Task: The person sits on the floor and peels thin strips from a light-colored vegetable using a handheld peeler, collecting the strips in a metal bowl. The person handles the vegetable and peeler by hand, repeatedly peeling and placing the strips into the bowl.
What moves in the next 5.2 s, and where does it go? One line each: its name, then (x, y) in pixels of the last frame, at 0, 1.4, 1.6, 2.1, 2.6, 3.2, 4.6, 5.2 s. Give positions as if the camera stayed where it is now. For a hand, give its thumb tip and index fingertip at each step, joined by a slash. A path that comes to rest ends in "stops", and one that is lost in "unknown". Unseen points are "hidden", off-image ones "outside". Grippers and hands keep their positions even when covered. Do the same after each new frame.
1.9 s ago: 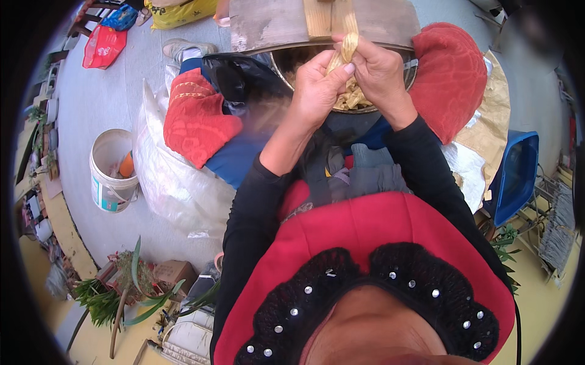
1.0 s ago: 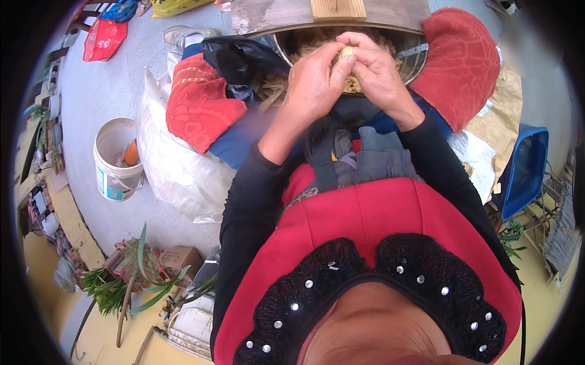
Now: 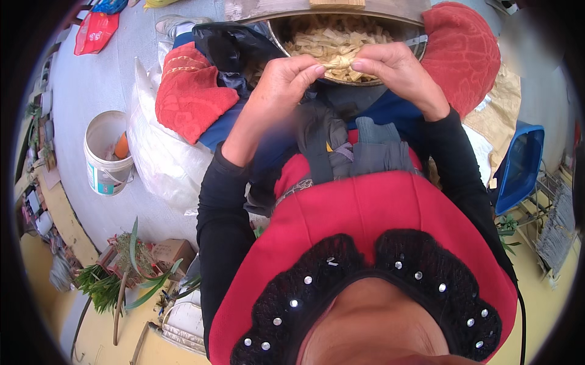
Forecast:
long pale yellow vegetable strip: (337, 63) outside (325, 7) (327, 76) (357, 19) (357, 43) (344, 47) (344, 34)
left hand: (322, 70)/(320, 76) outside outside/(316, 6) (335, 18)/(330, 37) (366, 36)/(367, 28) (350, 52)/(351, 35) (328, 55)/(326, 52) (333, 36)/(336, 40)
right hand: (352, 65)/(357, 66) outside outside (320, 73)/(319, 76) (356, 18)/(346, 9) (356, 39)/(339, 41) (359, 42)/(354, 39) (361, 30)/(361, 34)

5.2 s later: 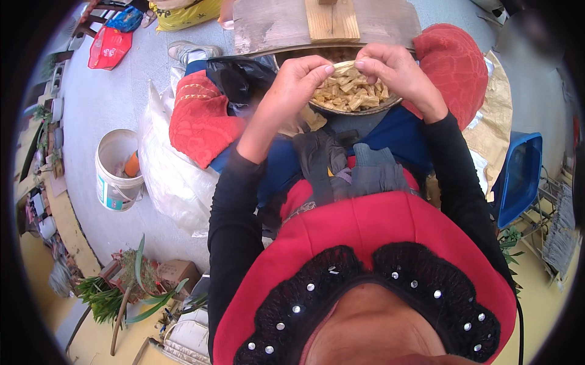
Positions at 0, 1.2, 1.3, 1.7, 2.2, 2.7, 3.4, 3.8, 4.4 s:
long pale yellow vegetable strip: (343, 67) (324, 32) (339, 45) (318, 66) (334, 102) (355, 48) (351, 72) (344, 58) (343, 66)
left hand: (333, 69)/(335, 72) (330, 38)/(337, 39) (344, 51)/(346, 51) (325, 72)/(326, 76) (338, 61)/(334, 79) (365, 61)/(364, 49) (345, 79)/(348, 59) (346, 63)/(346, 53) (336, 81)/(332, 81)
right hand: (357, 62)/(358, 66) (350, 63)/(348, 58) (347, 64)/(349, 61) (351, 71)/(352, 59) (328, 97)/(334, 104) (351, 46)/(340, 34) (352, 70)/(338, 67) (348, 67)/(343, 61) (360, 45)/(350, 41)

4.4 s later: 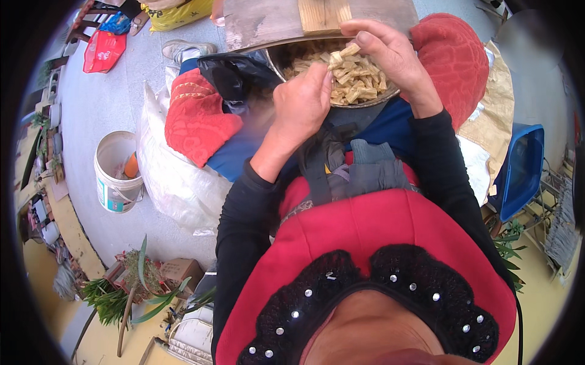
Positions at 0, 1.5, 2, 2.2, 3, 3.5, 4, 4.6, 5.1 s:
long pale yellow vegetable strip: (337, 58) (323, 9) (322, 28) (333, 62) (348, 74) (357, 74) (365, 65) (354, 74) (338, 99)
left hand: (331, 75)/(326, 74) (313, 7)/(314, 9) (312, 21)/(316, 29) (338, 39)/(350, 51) (310, 42)/(311, 53) (352, 71)/(367, 86) (342, 83)/(357, 64) (347, 86)/(352, 80) (329, 50)/(325, 58)
right hand: (354, 37)/(343, 33) (346, 6)/(344, 5) (335, 24)/(333, 16) (334, 17)/(338, 17) (356, 75)/(356, 69) (372, 50)/(375, 33) (372, 37)/(360, 33) (354, 50)/(351, 47) (327, 100)/(334, 109)

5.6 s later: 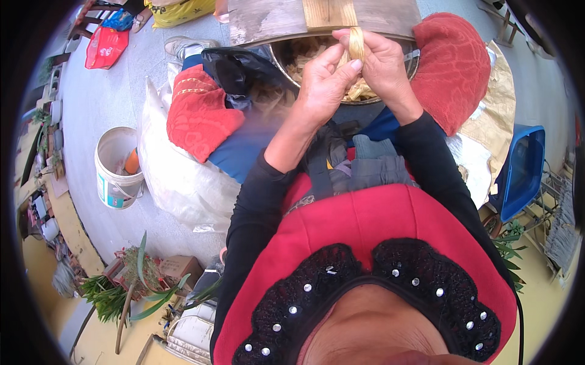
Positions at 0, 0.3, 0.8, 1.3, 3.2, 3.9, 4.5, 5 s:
long pale yellow vegetable strip: (355, 45) (354, 55) (349, 75) (342, 55) (329, 9) (325, 24) (444, 66) (348, 41)
left hand: (362, 61)/(364, 48) (354, 71)/(355, 71) (342, 83)/(345, 63) (343, 56)/(339, 50) (316, 10)/(320, 11) (331, 30)/(333, 36) (360, 28)/(383, 48) (353, 56)/(360, 55)
right hand: (347, 41)/(338, 33) (352, 48)/(343, 42) (347, 71)/(334, 75) (345, 64)/(341, 57) (353, 6)/(348, 6) (329, 23)/(334, 21) (396, 76)/(359, 50) (347, 38)/(339, 29)

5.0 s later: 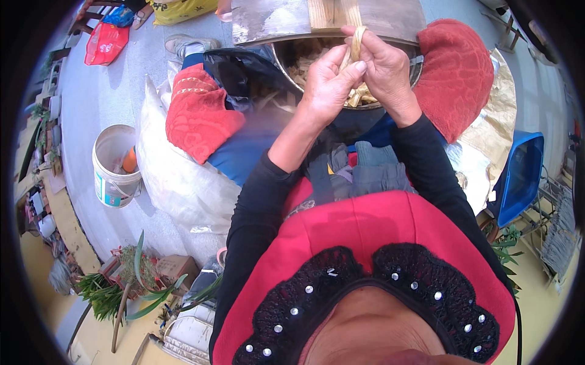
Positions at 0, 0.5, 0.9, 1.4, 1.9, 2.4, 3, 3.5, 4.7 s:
long pale yellow vegetable strip: (354, 46) (347, 74) (351, 56) (344, 62) (347, 75) (344, 70) (332, 4) (309, 14) (349, 42)
short knotted pale yellow strip piece: hidden hidden hidden hidden hidden hidden hidden (349, 13) (363, 25)
left hand: (357, 61)/(364, 60) (338, 80)/(345, 62) (350, 68)/(347, 49) (339, 78)/(341, 78) (335, 79)/(332, 78) (345, 75)/(347, 82) (312, 1)/(316, 7) (302, 12)/(301, 15) (356, 58)/(358, 54)
right hand: (352, 42)/(345, 32) (346, 72)/(331, 73) (348, 58)/(343, 52) (361, 40)/(352, 35) (359, 80)/(363, 77) (346, 79)/(352, 72) (359, 1)/(354, 0) (350, 11)/(349, 7) (348, 44)/(347, 40)

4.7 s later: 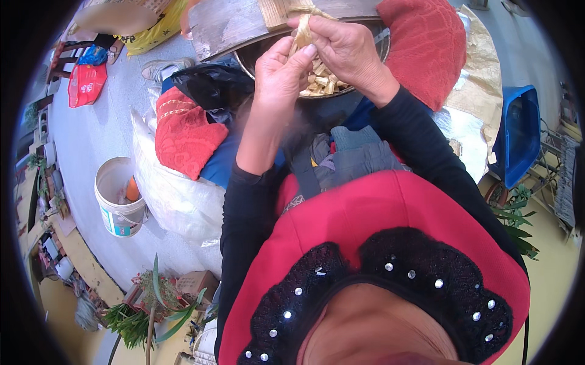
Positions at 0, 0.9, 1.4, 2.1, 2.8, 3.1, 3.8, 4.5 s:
long pale yellow vegetable strip: (303, 33) (306, 74) (300, 58) (299, 60) (306, 56) (286, 9) (261, 11) (302, 95)
left hand: (312, 47)/(314, 42) (305, 78)/(303, 54) (296, 51)/(303, 53) (292, 69)/(287, 69) (295, 60)/(300, 66) (270, 15)/(274, 14) (259, 10)/(256, 13) (293, 45)/(302, 64)
right hand: (302, 34)/(300, 32) (305, 71)/(291, 74) (306, 53)/(301, 50) (311, 59)/(312, 60) (315, 50)/(315, 50) (304, 0)/(300, 1) (303, 3)/(301, 1) (289, 105)/(292, 110)

